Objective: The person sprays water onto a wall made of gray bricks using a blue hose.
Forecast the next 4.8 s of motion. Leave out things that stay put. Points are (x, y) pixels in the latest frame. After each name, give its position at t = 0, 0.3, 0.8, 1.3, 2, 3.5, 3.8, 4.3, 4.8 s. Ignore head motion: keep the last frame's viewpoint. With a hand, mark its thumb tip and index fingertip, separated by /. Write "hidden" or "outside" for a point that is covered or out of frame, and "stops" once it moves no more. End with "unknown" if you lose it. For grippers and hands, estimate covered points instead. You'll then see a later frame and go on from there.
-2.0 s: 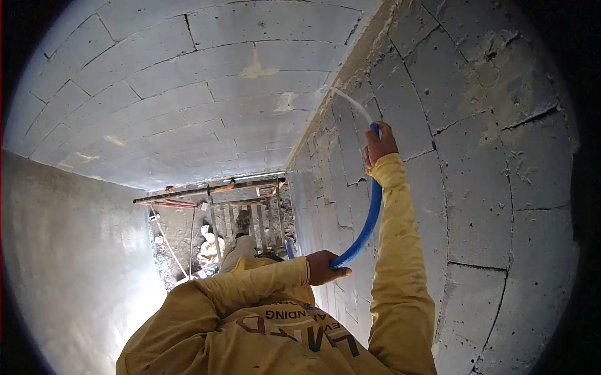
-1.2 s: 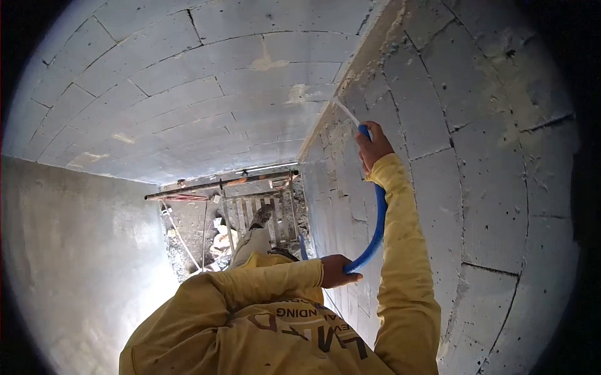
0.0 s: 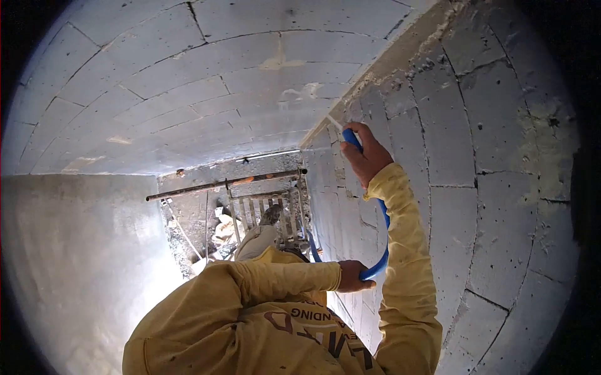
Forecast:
blue hose: (386, 244) (369, 246) (360, 220) (351, 195) (418, 213) (470, 276) (472, 289) (449, 285) (420, 283)
left hand: (373, 284)/(357, 284) (371, 268)/(364, 267) (369, 256)/(357, 258) (371, 238)/(358, 248) (385, 261)/(372, 262) (408, 306)/(390, 304) (409, 313)/(391, 310) (394, 313)/(378, 306) (376, 314)/(370, 309)
right hand: (345, 146)/(350, 132) (293, 135)/(298, 117) (274, 115)/(281, 103) (254, 71)/(258, 46) (479, 100)/(478, 96) (549, 222)/(549, 215) (549, 242)/(551, 233) (519, 223)/(521, 218) (474, 214)/(480, 203)

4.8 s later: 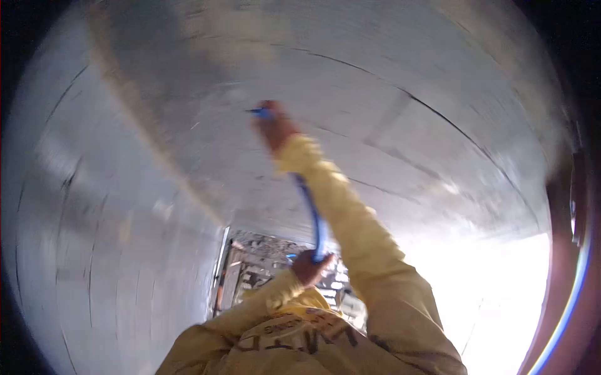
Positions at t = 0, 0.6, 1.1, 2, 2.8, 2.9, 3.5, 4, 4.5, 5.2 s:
blue hose: (314, 211) (351, 267) (330, 263) (325, 251) (311, 240) (318, 242) (337, 248) (340, 251) (338, 249) (329, 245)
left hand: (334, 262)/(329, 263) (302, 263)/(304, 247) (294, 263)/(295, 248) (292, 263)/(293, 250) (304, 269)/(299, 272) (307, 272)/(302, 273) (312, 277)/(315, 280) (323, 277)/(319, 278) (320, 283)/(320, 283) (313, 276)/(318, 274)
right hand: (263, 131)/(258, 119) (244, 132)/(246, 122) (229, 142)/(231, 133) (217, 150)/(220, 139) (307, 186)/(303, 177) (316, 191)/(313, 181) (343, 193)/(346, 190) (336, 210)/(338, 200) (330, 199)/(332, 192) (311, 191)/(313, 188)

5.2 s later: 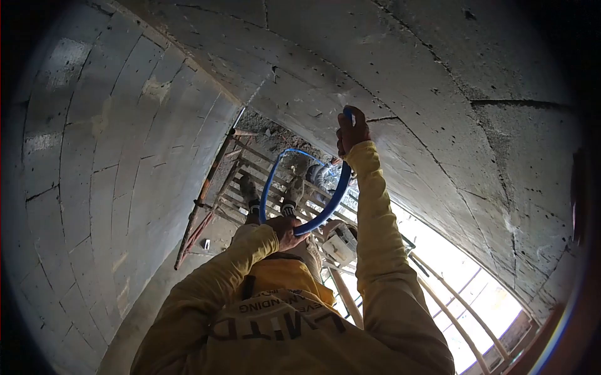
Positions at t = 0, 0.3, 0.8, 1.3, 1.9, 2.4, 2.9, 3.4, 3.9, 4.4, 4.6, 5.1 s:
blue hose: (334, 202) (328, 197) (324, 195) (285, 176) (286, 167) (305, 154) (298, 160) (256, 163) (217, 137) (227, 156) (225, 161) (205, 169)
left hand: (300, 226)/(308, 225) (293, 228)/(302, 225) (304, 232)/(297, 229) (276, 218)/(269, 223) (273, 209)/(256, 211) (298, 185)/(274, 184) (301, 170)/(272, 151) (271, 148)/(255, 147) (219, 112)/(207, 118) (217, 153)/(214, 144) (215, 167)/(211, 161) (210, 191)/(208, 180)
right hand: (341, 116)/(345, 111) (323, 110)/(329, 105) (316, 108)/(321, 104) (264, 88)/(265, 96) (269, 79)/(272, 92) (247, 101)/(251, 113) (241, 102)/(244, 112) (233, 121)/(233, 115) (345, 217)/(347, 210) (344, 239)/(346, 232) (344, 246)/(347, 237) (330, 268)/(329, 265)

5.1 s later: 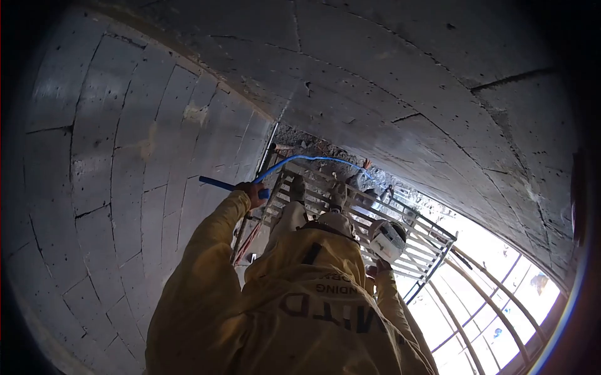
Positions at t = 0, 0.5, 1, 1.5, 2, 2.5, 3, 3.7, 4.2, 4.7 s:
blue hose: (259, 179) (262, 177) (268, 177) (267, 173) (263, 177) (292, 176) (326, 184) (331, 192) (330, 192) (334, 198)
left hand: (266, 198)/(263, 189) (270, 196)/(266, 188) (269, 187)/(265, 184) (278, 200)/(277, 189) (275, 207)/(275, 200) (269, 191)/(263, 189) (277, 172)/(271, 164) (281, 177)/(276, 169) (270, 182)/(265, 174) (276, 186)/(267, 178)
right hand: (379, 260)/(378, 258) (376, 245)/(375, 243) (372, 248)/(372, 246) (324, 189)/(322, 191) (298, 183)/(297, 179) (347, 229)/(350, 226) (353, 254)/(351, 253) (354, 251)/(351, 250) (347, 258)/(347, 256) (346, 260)/(343, 259)

